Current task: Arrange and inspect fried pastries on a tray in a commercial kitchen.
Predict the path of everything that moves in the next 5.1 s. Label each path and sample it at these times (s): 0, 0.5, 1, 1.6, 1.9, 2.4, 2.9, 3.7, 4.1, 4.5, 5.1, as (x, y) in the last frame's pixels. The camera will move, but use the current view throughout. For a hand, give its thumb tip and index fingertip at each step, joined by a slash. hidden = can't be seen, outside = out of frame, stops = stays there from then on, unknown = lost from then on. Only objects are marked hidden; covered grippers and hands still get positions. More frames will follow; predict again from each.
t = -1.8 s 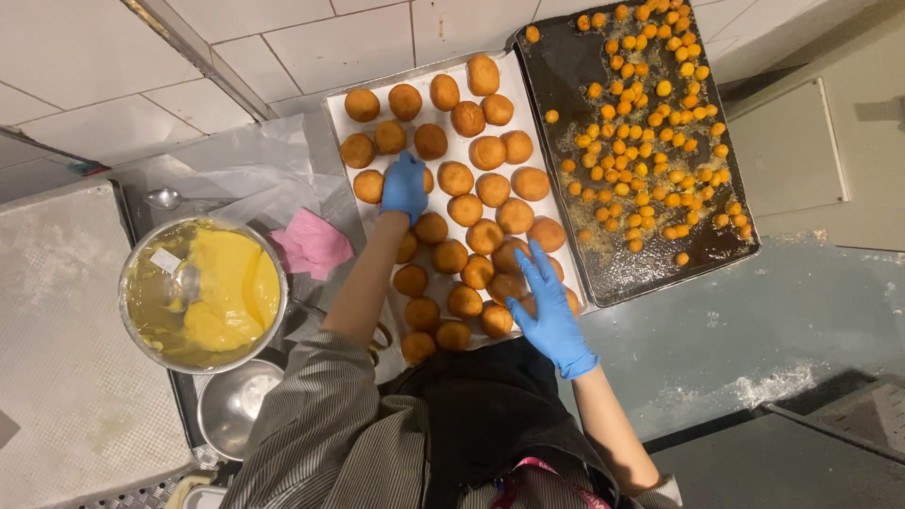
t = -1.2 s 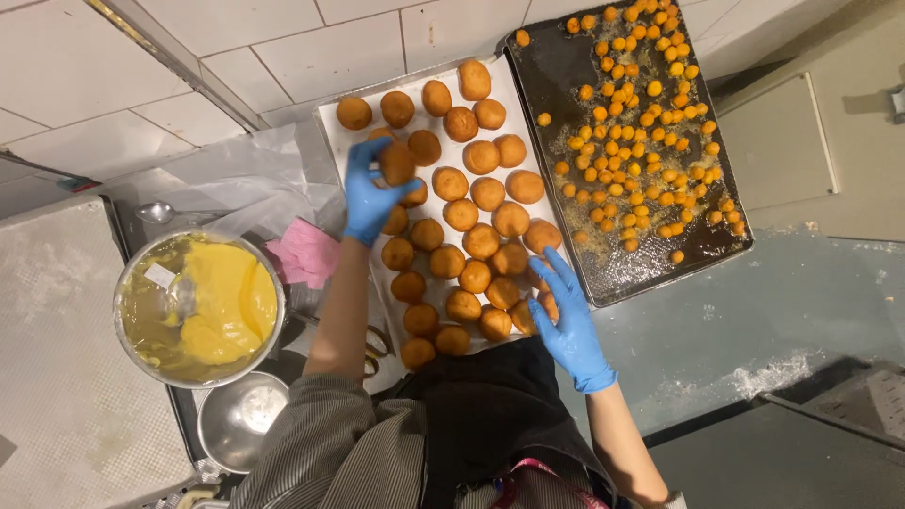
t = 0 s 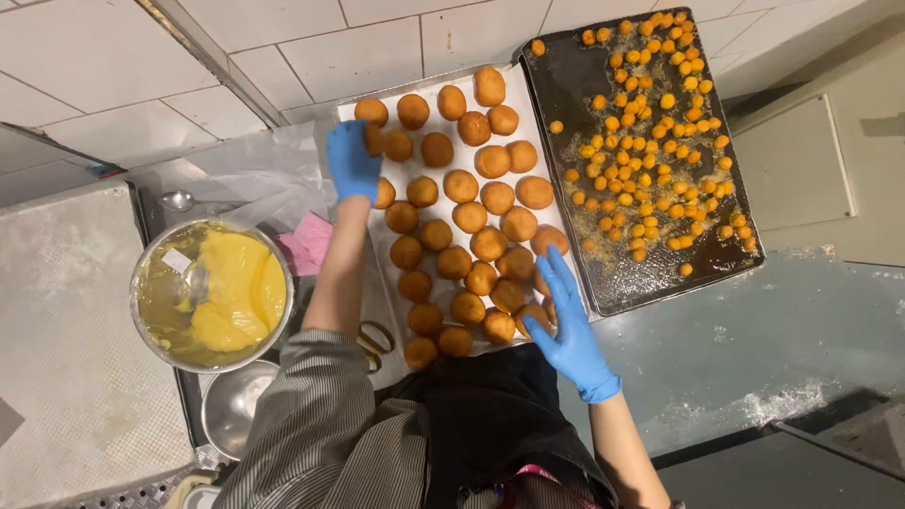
round fried pastry: (474, 127) (474, 127) (474, 127) (474, 127) (474, 127) (474, 127) (474, 127) (477, 123) (505, 184) (513, 262) (468, 132)
round fried pastry: (371, 140) (359, 155) stops
round fried pastry: (397, 146) (404, 148) (499, 255) (515, 268) (459, 219) (390, 159) stops
round fried pastry: (437, 148) (437, 148) (437, 148) (437, 148) (437, 148) (491, 191) (510, 267) (424, 156) stops
left hand: (379, 151)/(370, 128) (403, 157)/(401, 133) (513, 275)/(491, 242) (508, 273)/(523, 254) (412, 153)/(409, 142) (496, 211)/(494, 173) (517, 285)/(517, 255) (464, 122)/(477, 95) (511, 209)/(506, 166) (514, 281)/(511, 246) (470, 130)/(471, 109)
right hand: (525, 322)/(537, 260) (554, 314)/(562, 263) (527, 292)/(519, 260) (527, 312)/(529, 266) (536, 317)/(552, 259) (541, 290)/(545, 247) (528, 313)/(522, 279) (566, 303)/(588, 256) (551, 286)/(563, 241) (528, 307)/(528, 267) (571, 285)/(599, 231)

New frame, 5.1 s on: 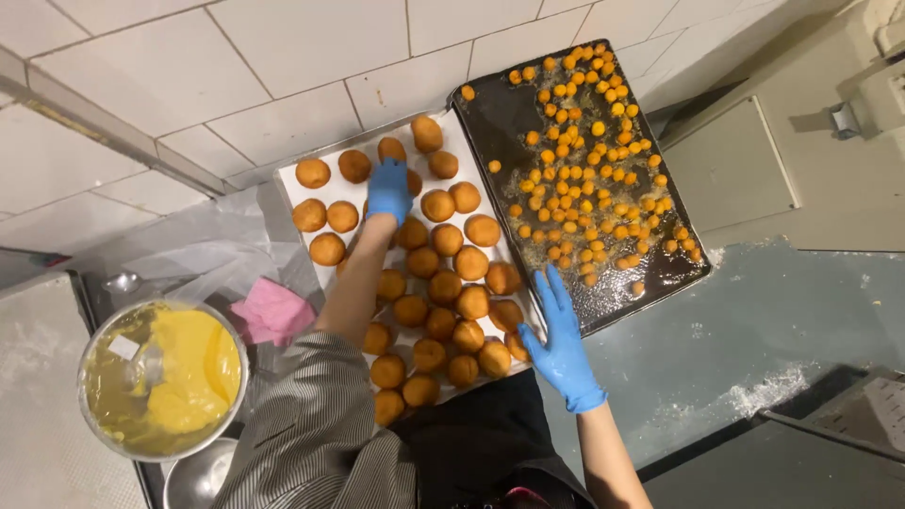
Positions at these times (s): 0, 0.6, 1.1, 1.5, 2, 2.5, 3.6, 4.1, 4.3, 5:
oval fried pastry: (392, 150) (392, 150) (392, 150) (392, 150) (392, 150) (392, 150) (392, 150) (392, 150) (398, 138) (472, 284)
large fried pastry: (426, 134) (426, 134) (426, 134) (426, 134) (429, 133) (481, 249) (482, 286) (431, 130) stops
round fried pastry: (443, 164) (478, 197) (496, 327) (490, 231) (450, 161) stops
left hand: (411, 179)/(409, 159) (489, 215)/(480, 179) (498, 337)/(504, 309) (479, 243)/(492, 213) (421, 141)/(426, 114) (483, 262)/(476, 230) (486, 298)/(485, 272) (431, 130)/(427, 107) (401, 152)/(394, 130) (495, 309)/(475, 253)
right hand: (518, 328)/(537, 273) (528, 316)/(538, 272) (504, 362)/(496, 333) (511, 330)/(518, 278) (536, 284)/(543, 236) (501, 295)/(500, 251) (490, 321)/(489, 299) (503, 283)/(512, 234) (504, 272)/(509, 226) (497, 324)/(490, 301)

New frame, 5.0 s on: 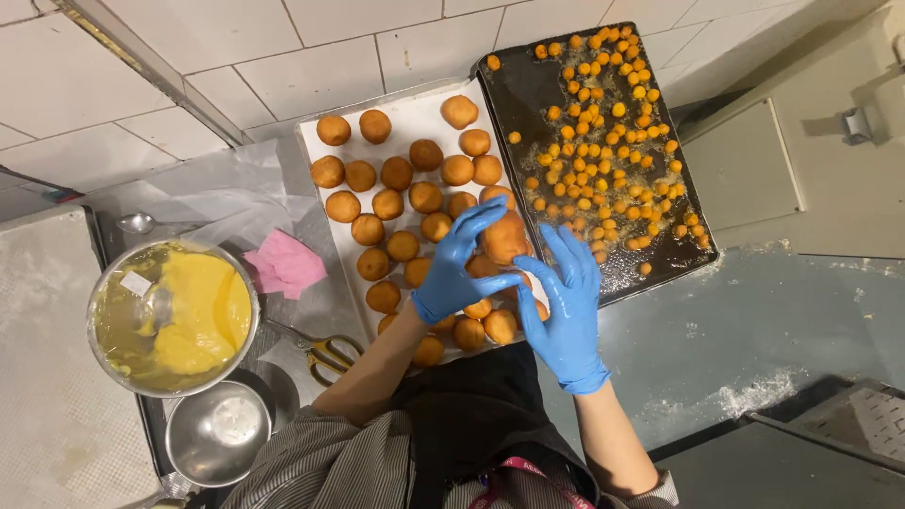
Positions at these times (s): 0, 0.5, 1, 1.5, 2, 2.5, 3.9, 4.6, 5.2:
round fried pastry: (334, 130) (334, 130) (334, 130) (334, 130) (334, 130) (334, 130) (486, 260) (350, 128) (348, 135)
round fried pastry: (375, 126) (375, 126) (375, 126) (405, 129) (487, 233) (492, 221) (395, 124) stops
oval fried pastry: (503, 238) (504, 248) (434, 104) (428, 118) stops
pink cloth: (286, 264) (286, 264) (286, 264) (286, 264) (286, 264) (286, 264) (286, 264) (286, 264) (324, 250)
left hand: (519, 272)/(506, 214) (515, 264)/(508, 224) (431, 115)/(429, 93) (416, 148)/(402, 108) (498, 253)/(485, 213) (488, 233)/(496, 198) (491, 270)/(497, 253) (364, 140)/(349, 120) (326, 257)/(330, 253)
right hand: (521, 284)/(517, 260) (513, 285)/(508, 252) (507, 264)/(517, 209) (522, 255)/(527, 207) (505, 274)/(503, 239) (506, 286)/(509, 237) (491, 289)/(486, 248) (523, 299)/(524, 255) (443, 293)/(423, 260)

